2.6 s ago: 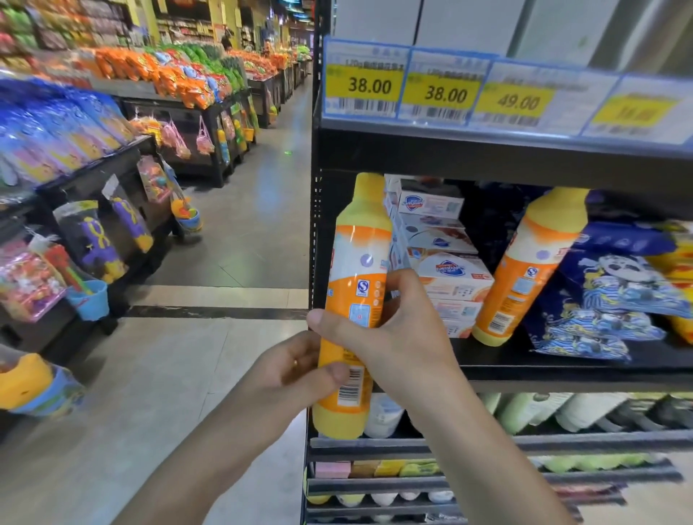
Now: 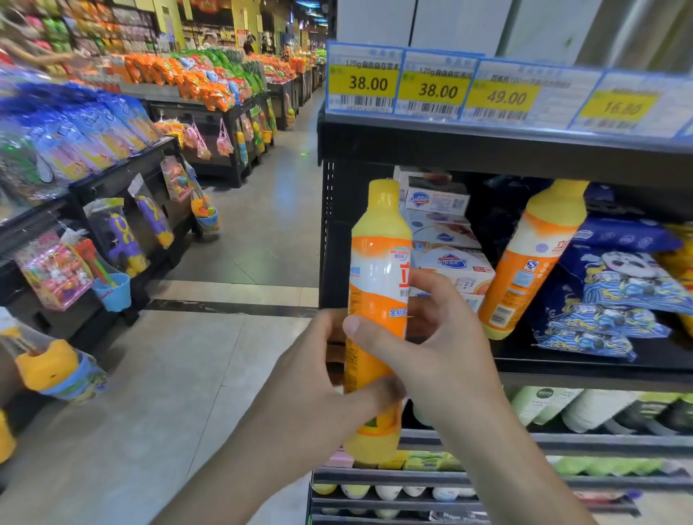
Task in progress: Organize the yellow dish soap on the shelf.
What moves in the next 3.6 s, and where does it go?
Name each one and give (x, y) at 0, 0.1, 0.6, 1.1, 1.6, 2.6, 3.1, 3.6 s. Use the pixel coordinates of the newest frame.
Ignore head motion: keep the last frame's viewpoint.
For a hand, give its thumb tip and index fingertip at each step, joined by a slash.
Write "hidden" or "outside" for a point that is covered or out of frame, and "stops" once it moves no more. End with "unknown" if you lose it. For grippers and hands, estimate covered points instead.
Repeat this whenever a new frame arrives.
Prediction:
yellow dish soap bottle with orange label: (378, 322) (379, 323) (385, 319) (385, 331) (381, 317) (439, 337) (452, 319) (433, 304)
left hand: (418, 377)/(386, 314) (418, 385)/(393, 323) (380, 380)/(386, 344) (394, 378)/(404, 362) (402, 362)/(387, 336) (469, 374)/(437, 337) (473, 351)/(447, 320) (452, 335)/(432, 306)
right hand: (356, 332)/(389, 275) (364, 337)/(387, 280) (378, 323)/(381, 287) (404, 323)/(374, 305) (378, 324)/(384, 276) (496, 294)/(501, 264) (519, 247)/(555, 224) (515, 245)/(558, 233)

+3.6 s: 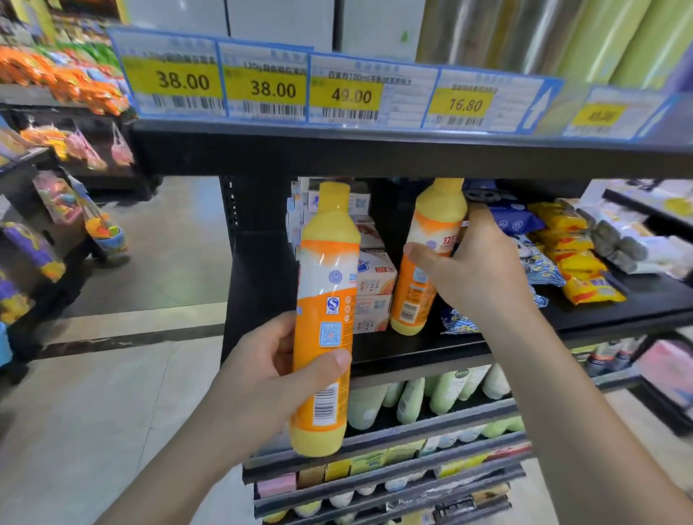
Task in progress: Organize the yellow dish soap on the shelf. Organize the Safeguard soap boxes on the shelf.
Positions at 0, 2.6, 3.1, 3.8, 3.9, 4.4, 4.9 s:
yellow dish soap bottle with orange label: (325, 319) (216, 186) hidden hidden hidden hidden hidden
yellow dish soap bottle with orange label: (428, 254) (242, 212) (249, 215) stops
white and orange Safeguard soap box: (374, 273) (374, 273) (353, 270) (350, 277) (350, 286) (345, 328) (348, 332)
left hand: (347, 350)/(331, 318) (199, 242)/(199, 218) (315, 345)/(303, 314) (327, 350)/(302, 310) (334, 339)/(287, 283) (340, 381)/(323, 296) (331, 384)/(321, 293)
right hand: (407, 242)/(444, 225) (231, 204)/(260, 204) (361, 287)/(362, 239) (378, 304)/(370, 259) (379, 315)/(371, 272) (372, 369)/(406, 262) (384, 355)/(372, 293)

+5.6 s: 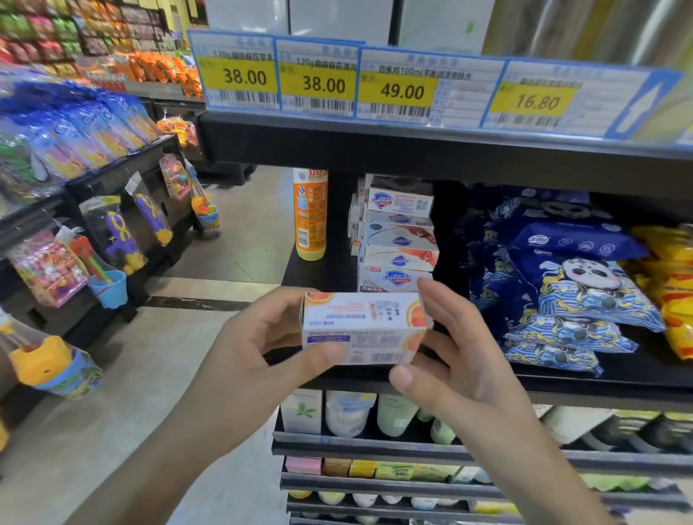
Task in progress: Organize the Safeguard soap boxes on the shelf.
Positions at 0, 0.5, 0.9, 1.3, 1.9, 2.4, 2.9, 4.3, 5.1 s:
white and orange Safeguard soap box: (364, 327) (355, 327) (354, 328) (362, 325) (357, 334) (338, 329) (336, 327) (302, 268) (301, 267)
left hand: (343, 357)/(344, 312) (332, 338)/(338, 310) (325, 320)/(338, 314) (339, 374)/(327, 273) (333, 360)/(339, 305) (321, 336)/(319, 299) (342, 375)/(315, 281) (301, 283)/(269, 242) (330, 366)/(326, 325)
right hand: (396, 377)/(416, 285) (385, 387)/(382, 318) (384, 379)/(377, 339) (390, 364)/(391, 323) (405, 336)/(379, 309) (360, 388)/(383, 296) (364, 371)/(372, 301) (393, 339)/(415, 284) (409, 327)/(401, 287)

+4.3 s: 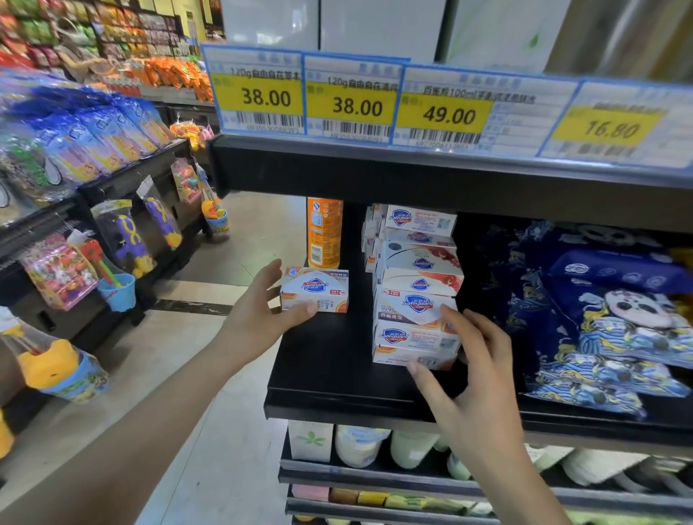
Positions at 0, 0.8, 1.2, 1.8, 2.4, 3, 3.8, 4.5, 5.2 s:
white and orange Safeguard soap box: (416, 313) (418, 319) (399, 358) (403, 375) (414, 378) (393, 382) (376, 382) (401, 369) (387, 385)
left hand: (314, 306)/(281, 260) (347, 405)/(341, 354) (365, 331)/(362, 333) (360, 360)/(364, 331) (363, 412)/(373, 329) (372, 396)/(365, 344) (348, 354)/(359, 361) (344, 413)/(366, 323) (370, 385)/(362, 348)
right hand: (414, 371)/(439, 313) (430, 358)/(422, 315) (420, 389)/(400, 347) (414, 418)/(432, 336) (436, 395)/(431, 330) (433, 374)/(416, 350) (404, 428)/(400, 379) (421, 399)/(418, 357) (448, 372)/(405, 364)

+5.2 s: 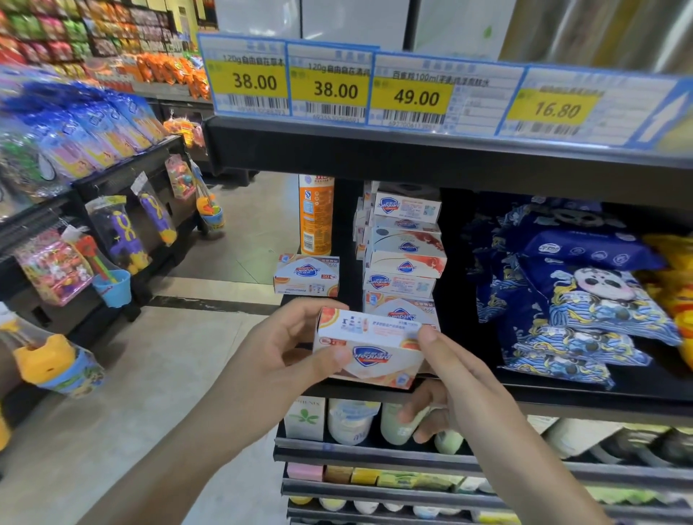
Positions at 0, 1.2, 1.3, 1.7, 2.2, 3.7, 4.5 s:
white and orange Safeguard soap box: (369, 347) (350, 352) (352, 351) (344, 351) (304, 276) (306, 259) (306, 259)
white and red Safeguard soap box: (407, 253) (407, 253) (407, 253) (407, 253) (407, 253) (405, 253) (383, 304)
left hand: (356, 352)/(348, 319) (331, 317)/(320, 292) (344, 347)/(327, 293) (339, 379)/(319, 308) (299, 291)/(272, 240) (347, 371)/(345, 328) (366, 359)/(329, 266)
right hand: (424, 335)/(388, 334) (373, 394)/(378, 334) (373, 392)/(380, 333) (367, 384)/(382, 326) (371, 380)/(365, 360) (414, 293)/(423, 242) (401, 338)/(390, 293)

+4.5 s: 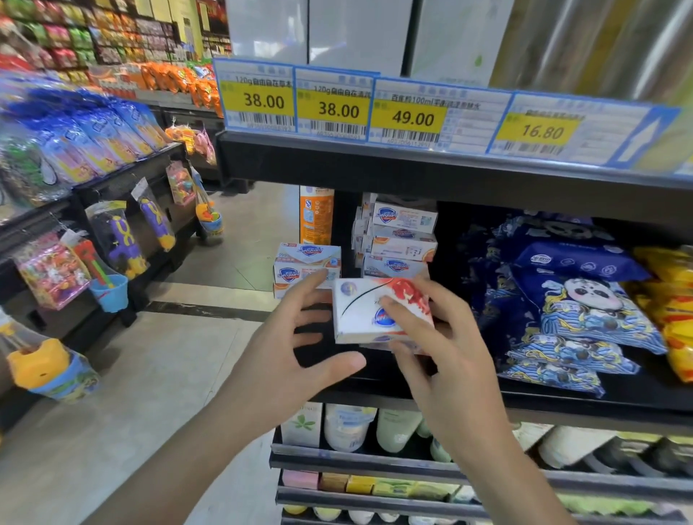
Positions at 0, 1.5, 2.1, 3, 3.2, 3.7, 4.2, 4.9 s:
white and red Safeguard soap box: (381, 310) (365, 348) (358, 344) (363, 334) (365, 336) (356, 346) (338, 341) (345, 341)
left hand: (364, 363)/(329, 273) (339, 376)/(341, 326) (350, 347)/(338, 319) (297, 301)/(322, 313) (304, 361)/(322, 288) (341, 368)/(338, 320) (328, 340)/(324, 310) (333, 324)/(323, 297)
right hand: (398, 344)/(388, 300) (393, 349)/(407, 305) (368, 407)/(386, 312) (395, 374)/(395, 329) (397, 360)/(397, 319) (409, 344)/(398, 308) (371, 379)/(363, 320) (377, 374)/(374, 338)

